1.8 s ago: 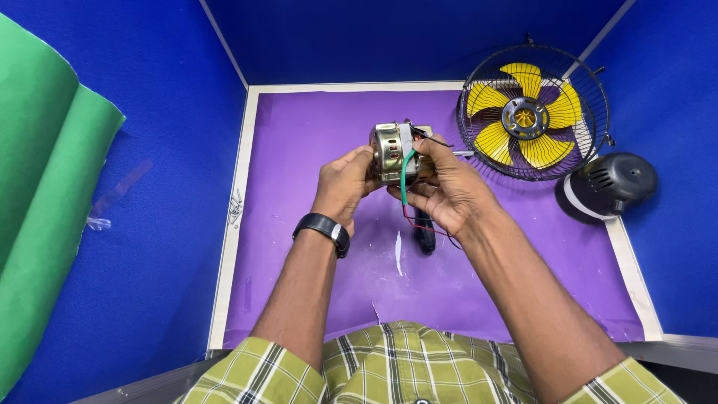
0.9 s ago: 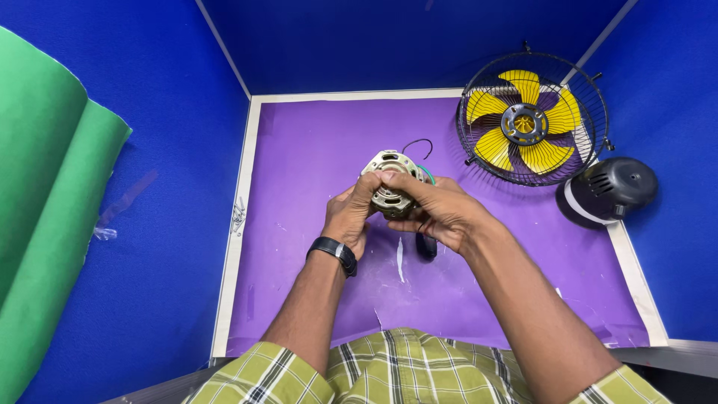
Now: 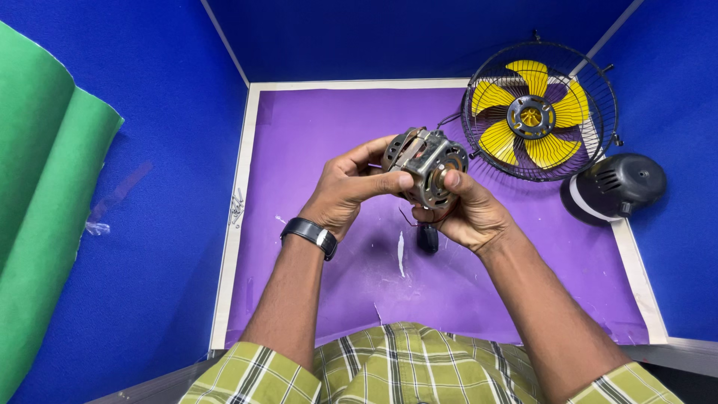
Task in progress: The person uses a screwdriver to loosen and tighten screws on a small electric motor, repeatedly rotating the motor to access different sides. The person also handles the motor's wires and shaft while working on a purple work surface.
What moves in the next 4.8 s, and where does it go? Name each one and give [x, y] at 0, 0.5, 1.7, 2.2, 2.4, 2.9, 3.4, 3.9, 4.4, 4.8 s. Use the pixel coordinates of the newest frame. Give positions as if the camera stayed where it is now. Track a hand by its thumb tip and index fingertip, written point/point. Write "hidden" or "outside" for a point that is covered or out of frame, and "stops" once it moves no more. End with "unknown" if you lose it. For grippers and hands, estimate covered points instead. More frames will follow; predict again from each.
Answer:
small metal electric motor with wires: [424, 167] [426, 164] [397, 186] [396, 199] [395, 198] [387, 201] [390, 209] stops
brass-coloured motor rear end cap: [441, 177] [443, 172] [392, 198] [391, 209] [391, 209] hidden hidden hidden hidden hidden
left hand: [405, 180]/[403, 140] [405, 172]/[404, 140] [374, 186]/[375, 177] [374, 198]/[373, 190] [379, 201]/[379, 192] [395, 213]/[383, 189] [388, 237]/[363, 196] [389, 236]/[365, 197] [381, 237]/[362, 206] [362, 209]/[366, 210]
right hand: [447, 175]/[416, 163] [450, 170]/[421, 160] [386, 220]/[404, 166] [387, 230]/[406, 178] [393, 226]/[400, 179] [384, 233]/[395, 181] [391, 223]/[396, 202] [392, 231]/[402, 206] [389, 232]/[405, 193] [387, 234]/[402, 203]

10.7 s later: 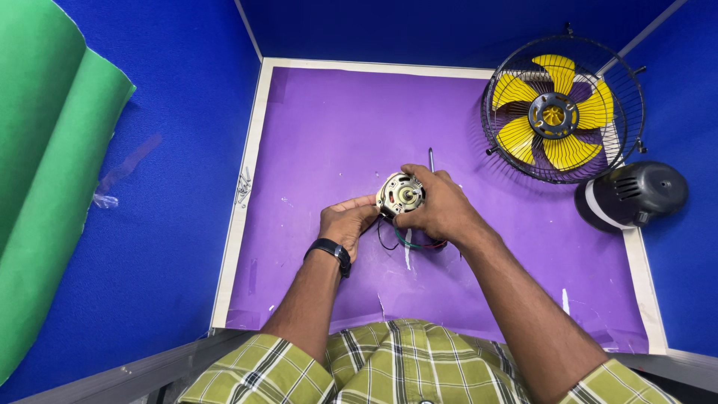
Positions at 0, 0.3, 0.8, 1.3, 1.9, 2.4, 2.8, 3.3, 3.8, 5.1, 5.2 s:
left hand: [377, 209]/[378, 199] [376, 210]/[376, 201] [381, 209]/[380, 193] [347, 208]/[346, 201] [267, 215]/[235, 205] [267, 213]/[233, 202] [257, 212]/[242, 203] [259, 209]/[254, 210] [264, 215]/[268, 216] [349, 202]/[352, 203] [340, 201]/[341, 201]
right hand: [398, 227]/[407, 167] [399, 228]/[404, 171] [400, 226]/[412, 167] [399, 228]/[412, 166] [400, 230]/[419, 164] [399, 229]/[421, 164] [400, 227]/[425, 164] [399, 218]/[442, 169] [382, 186]/[414, 151] [355, 194]/[353, 184] [358, 197]/[353, 186]

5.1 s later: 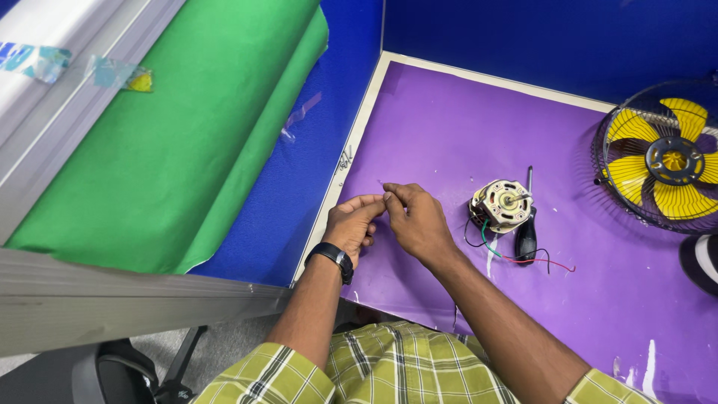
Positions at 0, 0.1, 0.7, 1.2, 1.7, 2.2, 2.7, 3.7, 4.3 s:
small metal electric motor with wires: [501, 206] [501, 206] [501, 206] [501, 206] [501, 206] [501, 206] [427, 198] [430, 206] [424, 207]
small metal screw: [385, 196] [387, 195] [380, 219] [383, 224] [385, 229] [402, 203] [427, 165] [420, 187] hidden
left hand: [383, 203]/[385, 204] [373, 202]/[374, 203] [295, 214]/[286, 211] [300, 212]/[301, 216] [366, 206]/[364, 204] [396, 204]/[399, 205] [393, 206]/[396, 208] [401, 206]/[402, 205] [405, 211]/[404, 207]
right hand: [389, 195]/[386, 186] [392, 199]/[386, 188] [386, 217]/[381, 212] [380, 220]/[374, 217] [395, 233]/[392, 234] [428, 217]/[429, 229] [436, 163]/[433, 157] [425, 182]/[421, 180] [418, 198]/[416, 191]

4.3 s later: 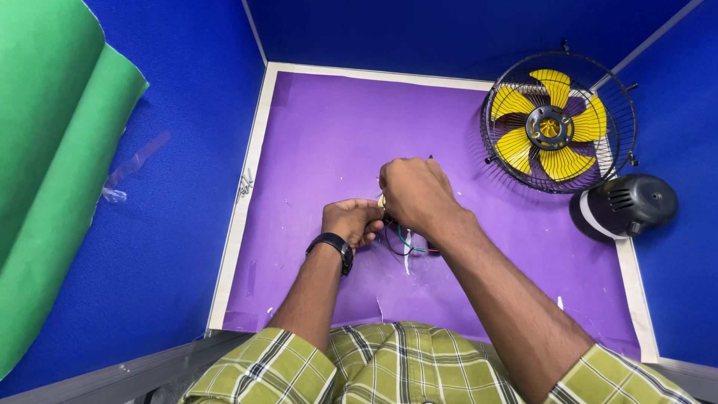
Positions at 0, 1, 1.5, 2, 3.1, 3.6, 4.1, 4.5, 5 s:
small metal electric motor with wires: [395, 205] hidden hidden [418, 209] [402, 201] [413, 198] stops
left hand: [379, 212]/[378, 207] [372, 207]/[377, 208] [379, 204]/[379, 208] [375, 207]/[381, 207] [384, 203]/[380, 206] [382, 204]/[381, 203] [375, 219]/[378, 213] [379, 217]/[383, 216] [384, 198]/[381, 211]
right hand: [390, 198]/[389, 191] [380, 233]/[388, 209] [382, 232]/[387, 208] [381, 216]/[382, 207] [420, 177]/[416, 174] [403, 213]/[411, 180] [403, 224]/[411, 166] [406, 231]/[408, 173] [405, 230]/[408, 171]

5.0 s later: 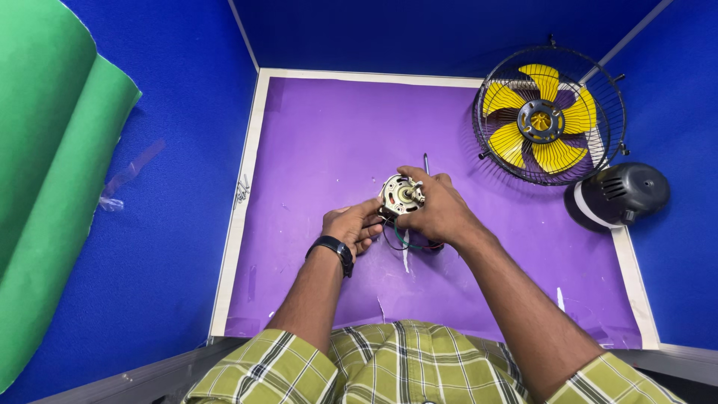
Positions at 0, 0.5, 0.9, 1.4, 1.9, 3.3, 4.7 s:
small metal electric motor with wires: [402, 199] [402, 198] [403, 198] [408, 183] [410, 177] [412, 179] [422, 180]
brass-coloured motor rear end cap: hidden hidden hidden [391, 186] [392, 175] [393, 176] [385, 166]
left hand: [379, 198]/[376, 211] [383, 201]/[378, 214] [383, 196]/[380, 210] [376, 176]/[380, 183] [381, 169]/[382, 165] [389, 170]/[382, 168] [393, 156]/[377, 137]
right hand: [401, 229]/[401, 170] [392, 235]/[402, 168] [396, 232]/[404, 171] [390, 203]/[418, 161] [398, 193]/[427, 156] [418, 164]/[426, 152] [449, 162]/[419, 156]

